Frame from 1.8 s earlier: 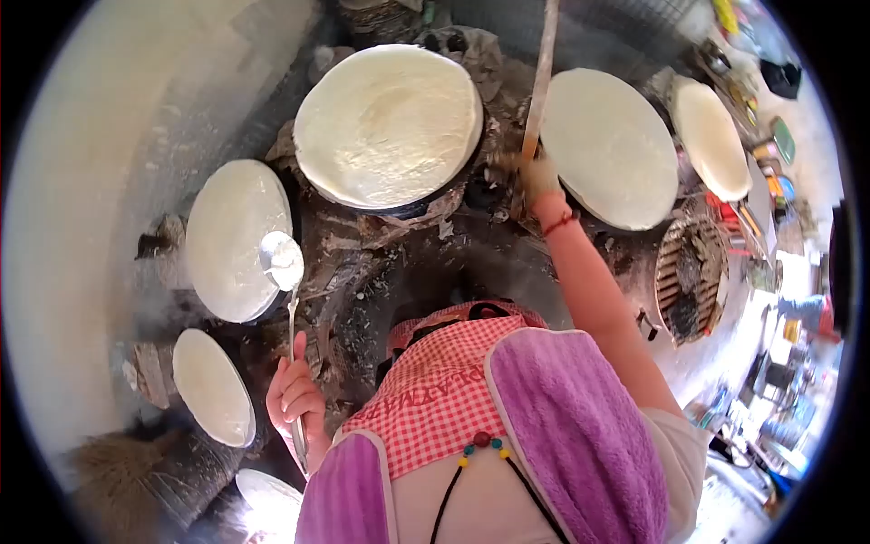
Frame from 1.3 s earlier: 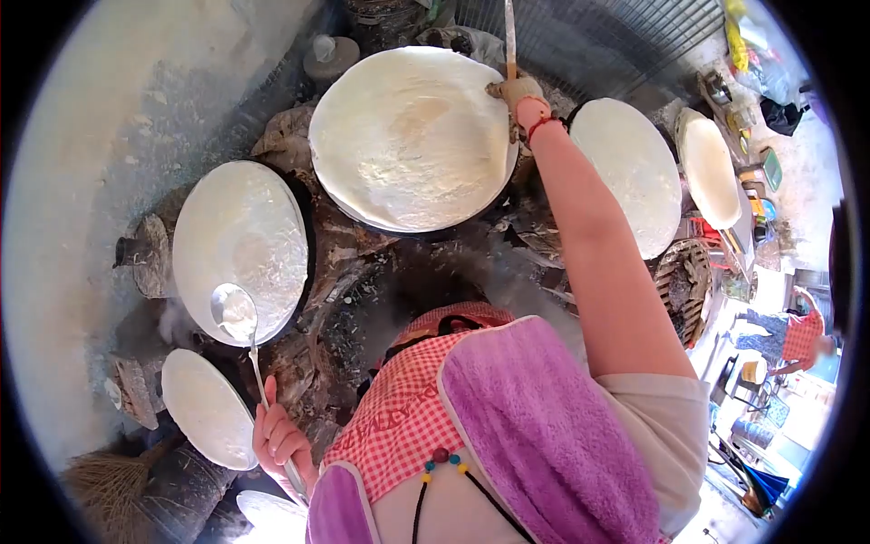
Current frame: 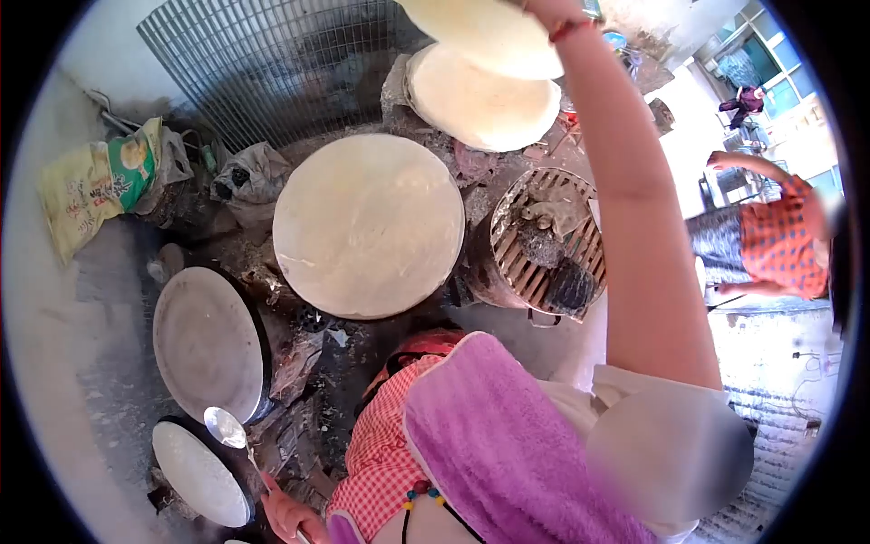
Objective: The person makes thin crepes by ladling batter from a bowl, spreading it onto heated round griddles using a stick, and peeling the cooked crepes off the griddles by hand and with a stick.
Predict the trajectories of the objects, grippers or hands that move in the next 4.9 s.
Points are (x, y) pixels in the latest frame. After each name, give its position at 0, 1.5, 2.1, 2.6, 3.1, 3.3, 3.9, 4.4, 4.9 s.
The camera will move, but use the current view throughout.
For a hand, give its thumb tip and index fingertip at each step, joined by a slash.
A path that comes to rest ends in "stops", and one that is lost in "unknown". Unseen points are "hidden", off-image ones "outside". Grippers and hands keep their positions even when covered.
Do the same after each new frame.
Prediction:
metal ladle: (249, 456) outside (490, 541) outside outside outside outside (222, 531) (182, 349)
long flat spreading stick: hidden outside outside outside outside outside outside (207, 390) (235, 324)
thin round crepe: (483, 30) hidden hidden hidden hidden hidden hidden (467, 77) (467, 77)
left hand: (252, 487)/(261, 458) outside (491, 539)/(489, 535) outside outside outside outside outside/(249, 532) (197, 375)/(199, 362)
right hand: outside outside outside outside outside outside outside (268, 416)/(257, 392) (275, 374)/(274, 351)

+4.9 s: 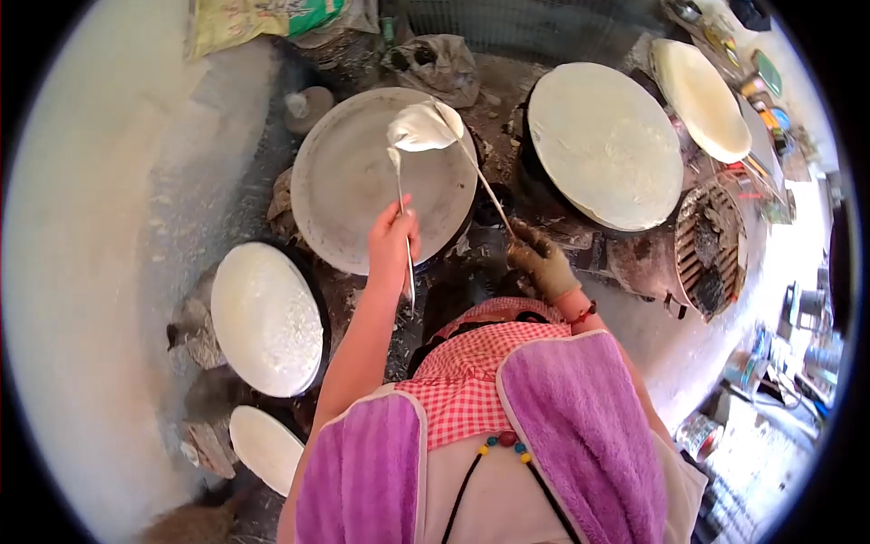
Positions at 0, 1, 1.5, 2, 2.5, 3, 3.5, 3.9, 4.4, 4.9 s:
metal ladle: (398, 177) (219, 327) (229, 363) (240, 400) (260, 423) (259, 399) (269, 301) (326, 288) (386, 283) (297, 445)
long flat spreading stick: (483, 180) (424, 153) (362, 157) (418, 124) (404, 112) (348, 156) (362, 196) (376, 204) (505, 191) (368, 263)
left hand: (408, 214)/(409, 201) (250, 347)/(246, 330) (265, 373)/(258, 359) (286, 401)/(274, 387) (304, 419)/(291, 406) (293, 401)/(284, 387) (301, 334)/(285, 325) (360, 330)/(334, 312) (406, 330)/(385, 305) (326, 454)/(318, 439)
right hand: (513, 250)/(511, 226) (441, 212)/(447, 192) (400, 205)/(402, 183) (461, 160)/(452, 138) (446, 146)/(431, 126) (417, 143)/(402, 140) (434, 180)/(411, 172) (440, 197)/(423, 185) (498, 277)/(506, 265) (411, 311)/(414, 298)

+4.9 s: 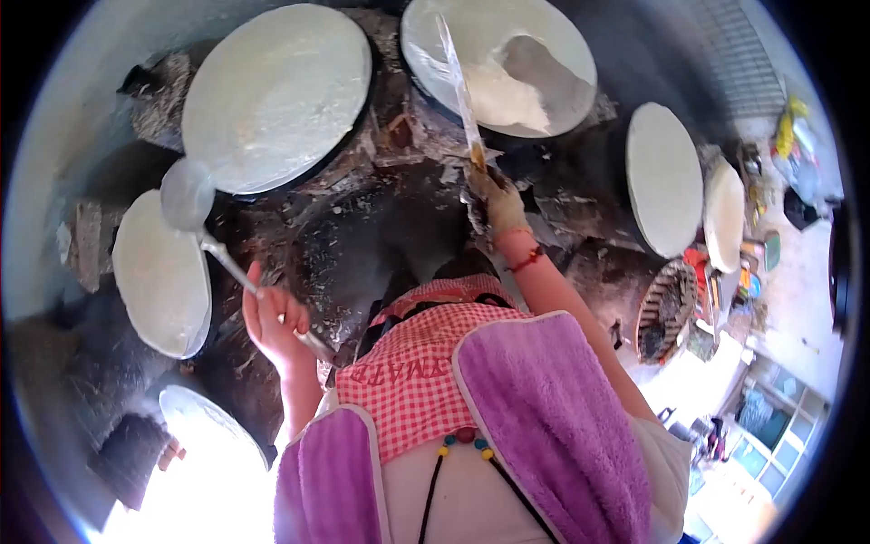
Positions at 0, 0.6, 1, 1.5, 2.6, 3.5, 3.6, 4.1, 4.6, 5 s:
metal ladle: (224, 258) (275, 239) (372, 228) (289, 177) (544, 126) (260, 457) (231, 492) (275, 513) (255, 514) (261, 499)
long flat spreading stick: (464, 102) (517, 129) (571, 89) (574, 107) (529, 134) (470, 148) (425, 172) (161, 321) (173, 370) (100, 247)
left hand: (262, 289)/(257, 264) (323, 277)/(310, 244) (416, 272)/(397, 233) (330, 233)/(319, 197) (535, 128)/(542, 127) (326, 500)/(312, 456) (288, 520)/(263, 485) (299, 531)/(287, 510) (281, 536)/(267, 515) (289, 523)/(275, 500)
right hand: (474, 172)/(472, 165) (553, 194)/(557, 190) (585, 134)/(578, 129) (570, 160)/(562, 149) (542, 170)/(527, 151) (520, 216)/(511, 189) (476, 244)/(465, 223) (236, 355)/(235, 334) (185, 319)/(172, 322) (133, 270)/(137, 251)

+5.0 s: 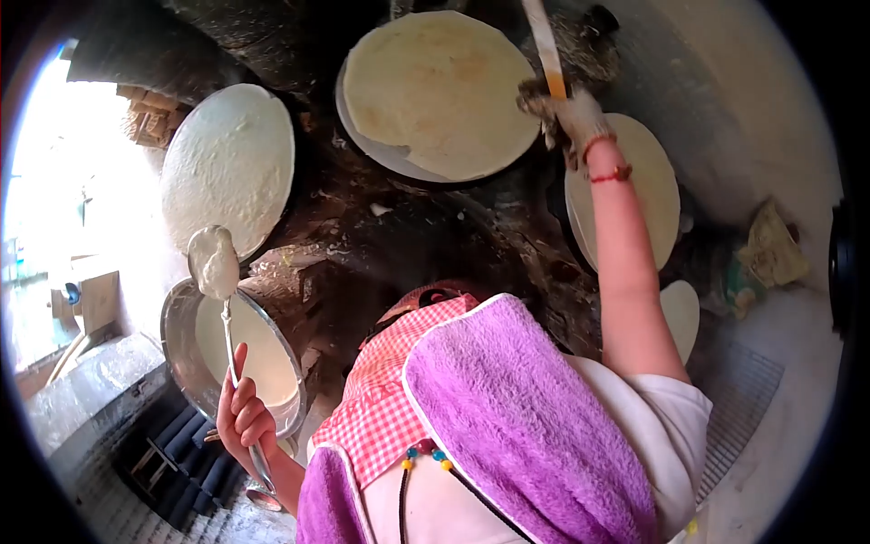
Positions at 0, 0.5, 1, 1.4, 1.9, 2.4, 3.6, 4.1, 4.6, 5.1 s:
metal ladle: (227, 324) (223, 269) (271, 259) (314, 244) (514, 344) (649, 449) (619, 491) (635, 460) (427, 369) (241, 282)
long flat spreading stick: (546, 52) (583, 126) (596, 71) (691, 279) (654, 452) (627, 507) (605, 493) (605, 479) (402, 384) (225, 322)
thin round crepe: (442, 95) (447, 96) (466, 89) (563, 221) (603, 475) (592, 496) stops
dirty brown rag: (549, 532) (549, 532) (549, 532) (549, 532) (549, 532) (549, 532) (524, 500) (536, 529) (562, 385) (482, 128)
left hand: (226, 381)/(244, 347) (218, 353)/(238, 304) (250, 308)/(282, 278) (287, 282)/(312, 264) (487, 347)/(497, 352) (629, 466)/(631, 453) (622, 483)/(615, 496) (615, 472)/(608, 483) (400, 378)/(424, 380) (222, 322)/(237, 316)
right hand: (524, 102)/(533, 102) (543, 158)/(526, 155) (553, 100)/(554, 108) (635, 290)/(638, 279) (616, 522)/(621, 521) (602, 520)/(605, 521) (522, 495)/(529, 500) (544, 535)/(550, 527) (602, 401)/(592, 380) (520, 112)/(532, 91)

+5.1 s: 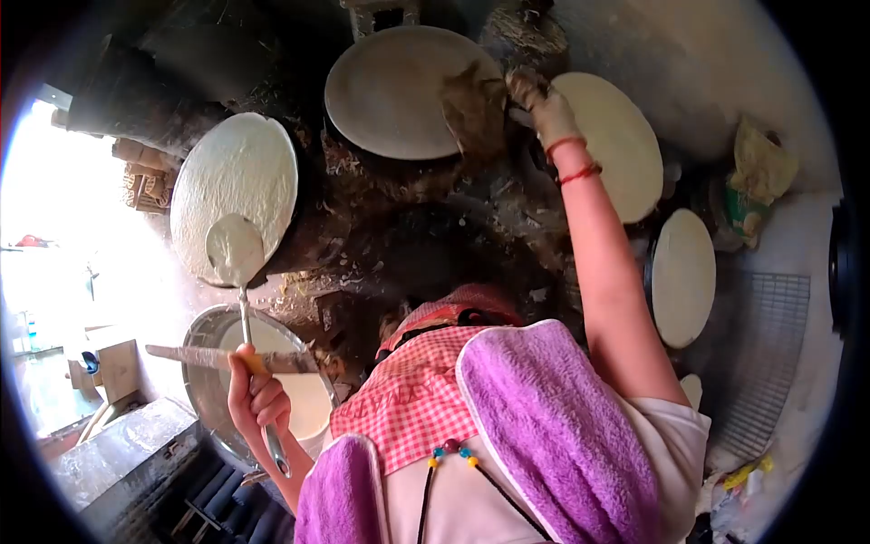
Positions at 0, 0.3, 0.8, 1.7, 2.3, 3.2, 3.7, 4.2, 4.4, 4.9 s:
metal ladle: (245, 313) (241, 245) (196, 180) (211, 206) (218, 203) (227, 249) (460, 293) (540, 407) (466, 382) (201, 72)
long flat spreading stick: (231, 359) (235, 295) (166, 227) (206, 248) (213, 248) (221, 288) (413, 306) (490, 436) (405, 412) (168, 91)
dirty brown rag: (476, 112) (435, 45) (423, 68) (340, 25) (407, 12) (541, 270) (543, 497) (546, 528) (547, 540) hidden
left hand: (228, 360)/(243, 349) (221, 302)/(232, 280) (162, 247)/(171, 233) (185, 259)/(195, 226) (189, 257)/(199, 224) (217, 284)/(246, 278) (408, 278)/(437, 300) (496, 418)/(499, 442) (388, 382)/(430, 407) (197, 150)/(199, 109)
right hand: (509, 93)/(516, 72) (430, 78)/(429, 55) (443, 121)/(432, 95) (341, 57)/(336, 44) (399, 35)/(400, 19) (561, 258)/(577, 254) (531, 462)/(536, 457) (524, 490)/(541, 484) (474, 414)/(489, 390) (210, 161)/(206, 155)

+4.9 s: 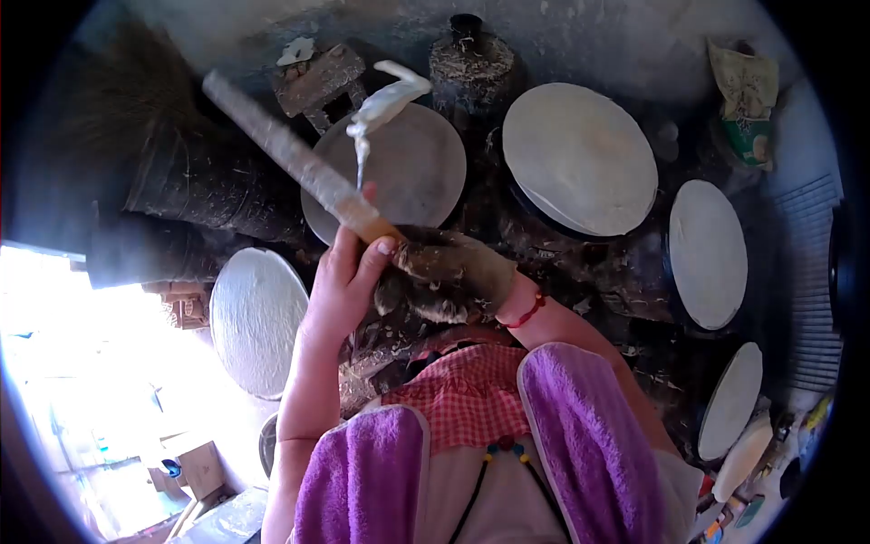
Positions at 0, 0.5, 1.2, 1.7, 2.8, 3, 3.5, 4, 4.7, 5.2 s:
metal ladle: (362, 156) (395, 158) (292, 235) (277, 339) (258, 378) (262, 367) (255, 349) (256, 321) (330, 282) (352, 287)
long flat spreading stick: (319, 180) (468, 169) (385, 148) (420, 162) (395, 177) (388, 148) (378, 179) (388, 179) (424, 216) (467, 205)
left hand: (391, 242)/(365, 197) (392, 167)/(399, 163) (314, 276)/(296, 260) (311, 360)/(295, 349) (300, 383)/(286, 376) (301, 376)/(288, 368) (292, 359)/(280, 352) (287, 336)/(277, 327) (360, 323)/(335, 305) (372, 338)/(362, 312)
right hand: (415, 252)/(389, 245) (499, 233)/(502, 220) (412, 187)/(411, 179) (441, 188)/(439, 173) (466, 182)/(448, 169) (443, 157)/(423, 140) (442, 182)/(428, 166) (447, 169)/(434, 159) (453, 219)/(441, 208) (456, 276)/(462, 275)

